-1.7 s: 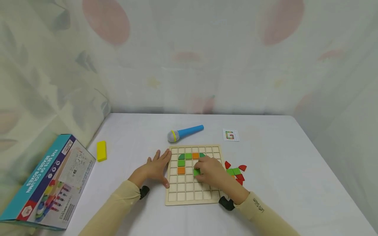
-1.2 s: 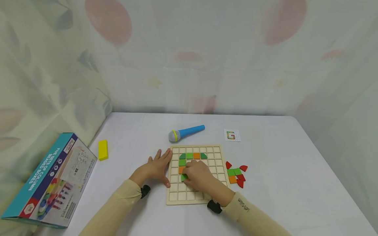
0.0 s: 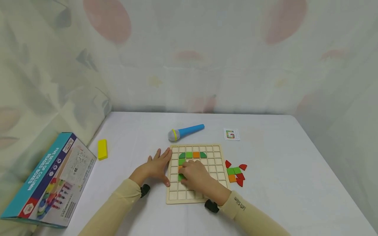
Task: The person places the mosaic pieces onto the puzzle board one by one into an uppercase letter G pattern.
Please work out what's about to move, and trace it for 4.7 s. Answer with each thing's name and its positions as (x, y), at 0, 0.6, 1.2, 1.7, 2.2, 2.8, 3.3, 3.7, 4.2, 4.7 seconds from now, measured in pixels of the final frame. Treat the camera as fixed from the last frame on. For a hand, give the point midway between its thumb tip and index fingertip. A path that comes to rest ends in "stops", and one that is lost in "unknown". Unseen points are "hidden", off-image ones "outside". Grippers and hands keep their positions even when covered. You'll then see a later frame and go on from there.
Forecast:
right hand: (176, 179) (188, 172) (212, 170) (232, 169) (240, 171) (240, 169) (241, 172) (243, 171) (241, 170) (236, 167)

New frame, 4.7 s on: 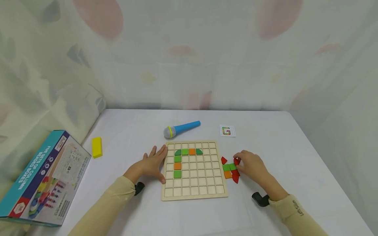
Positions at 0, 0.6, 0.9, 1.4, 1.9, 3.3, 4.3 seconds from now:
red quarter-circle tile: (237, 161) (198, 170) (185, 178) (177, 182) stops
right hand: (231, 164) (192, 172) (179, 179) (170, 185) (171, 185) (212, 166) (230, 166)

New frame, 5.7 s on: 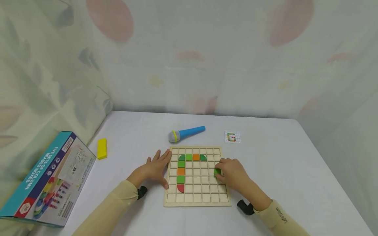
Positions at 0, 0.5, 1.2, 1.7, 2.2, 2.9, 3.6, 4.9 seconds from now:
green square tile: (217, 172) (196, 183) (188, 188) stops
orange square tile: (232, 182) (232, 182) (232, 182) (232, 182) (232, 182) (232, 182) (234, 183) (198, 188)
right hand: (213, 174) (191, 186) (183, 190) (188, 186) (210, 178) (228, 184) (228, 186) (193, 190)

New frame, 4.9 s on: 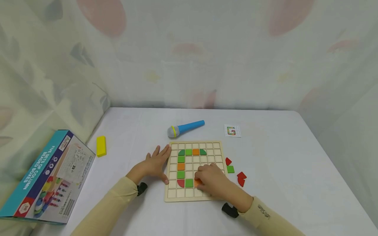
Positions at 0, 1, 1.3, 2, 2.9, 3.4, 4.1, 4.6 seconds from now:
red quarter-circle tile: (242, 176) hidden hidden (242, 175) (242, 173) (224, 173) (206, 182) (205, 182)
right hand: (193, 185) (211, 176) (227, 172) (240, 176) (238, 176) (221, 176) (201, 183) (199, 183)

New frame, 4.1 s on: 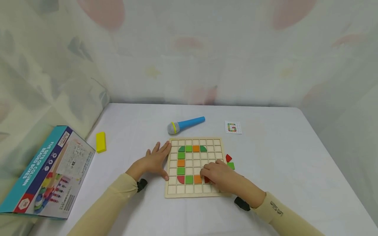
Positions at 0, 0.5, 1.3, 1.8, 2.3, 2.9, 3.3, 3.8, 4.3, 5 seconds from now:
green square tile: (231, 166) (231, 166) (230, 165) (232, 166) (217, 166) (205, 166) (205, 168) stops
right hand: (202, 180) (199, 180) (226, 169) (227, 168) (212, 167) (200, 168) (199, 170) (199, 172) (208, 167) (235, 179)

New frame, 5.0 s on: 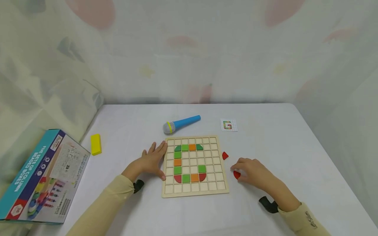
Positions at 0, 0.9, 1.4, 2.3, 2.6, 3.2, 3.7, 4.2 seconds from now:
red quarter-circle tile: (237, 174) (236, 172) (236, 169) (201, 159) stops
right hand: (232, 176) (234, 174) (230, 171) (194, 162) (194, 163) (220, 154) stops

